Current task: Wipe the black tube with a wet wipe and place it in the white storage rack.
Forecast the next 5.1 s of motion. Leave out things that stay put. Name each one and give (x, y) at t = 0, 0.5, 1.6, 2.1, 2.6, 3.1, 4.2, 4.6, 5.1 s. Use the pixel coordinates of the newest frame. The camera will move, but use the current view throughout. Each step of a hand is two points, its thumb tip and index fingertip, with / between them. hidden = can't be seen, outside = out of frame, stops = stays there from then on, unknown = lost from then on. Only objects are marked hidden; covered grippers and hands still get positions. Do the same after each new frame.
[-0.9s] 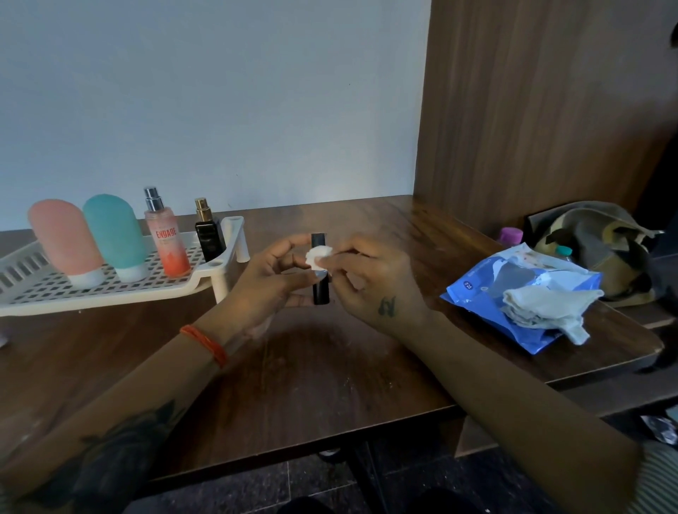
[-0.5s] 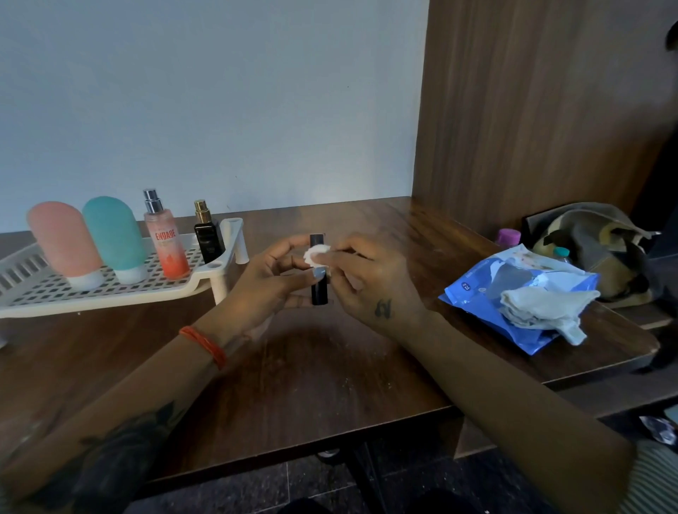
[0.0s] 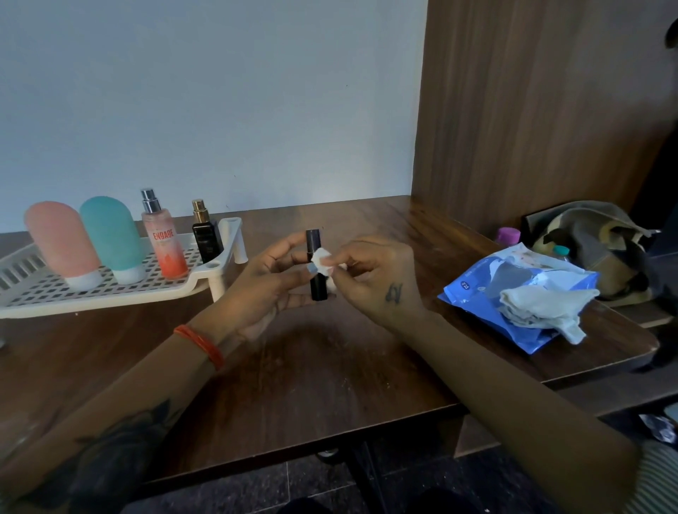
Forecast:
black tube: (316, 265) (303, 245) (316, 271) (320, 272) (319, 278) (321, 275) (315, 272) (305, 259) (198, 199)
small crumpled white wet wipe: (322, 261) (324, 276) (310, 238) (333, 235) (315, 243) (320, 239) (362, 291) stops
left hand: (318, 269)/(327, 236) (303, 253)/(304, 218) (324, 274)/(325, 252) (325, 273)/(330, 247) (323, 275)/(328, 253) (324, 273)/(331, 249) (320, 273)/(313, 240) (291, 240)/(292, 220) (124, 150)/(142, 148)
right hand: (333, 257)/(329, 250) (336, 273)/(331, 264) (323, 232)/(309, 231) (347, 225)/(329, 220) (339, 277)/(324, 255) (339, 254)/(327, 240) (307, 255)/(299, 248) (300, 238)/(292, 231) (179, 166)/(169, 158)

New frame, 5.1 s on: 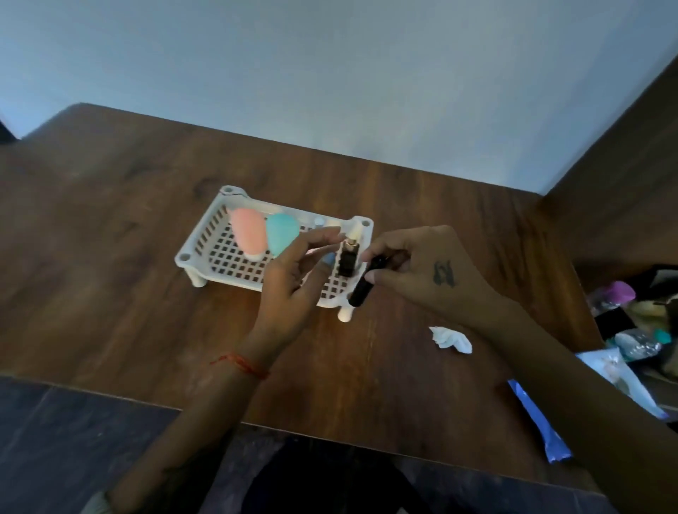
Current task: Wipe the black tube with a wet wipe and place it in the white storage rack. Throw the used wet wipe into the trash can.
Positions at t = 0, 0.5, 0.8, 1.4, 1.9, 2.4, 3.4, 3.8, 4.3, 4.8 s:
black tube: (367, 282) (223, 192) (216, 208) (222, 230) (221, 231) (221, 232) (221, 232) (221, 232) hidden hidden
small crumpled white wet wipe: (451, 339) (451, 339) (451, 339) (451, 339) (451, 339) (451, 339) (451, 339) (464, 342) outside outside
left hand: (332, 252)/(339, 232) (174, 227)/(180, 200) (172, 233)/(177, 208) (177, 241)/(184, 217) (176, 238)/(182, 216) (181, 215)/(182, 190) (435, 338)/(445, 313) (453, 338)/(446, 330) outside outside
right hand: (366, 272)/(359, 256) (212, 177)/(207, 167) (205, 197)/(200, 188) (209, 220)/(205, 209) (208, 220)/(204, 206) (209, 202)/(210, 188) (452, 343)/(461, 327) (474, 343)/(468, 341) outside outside

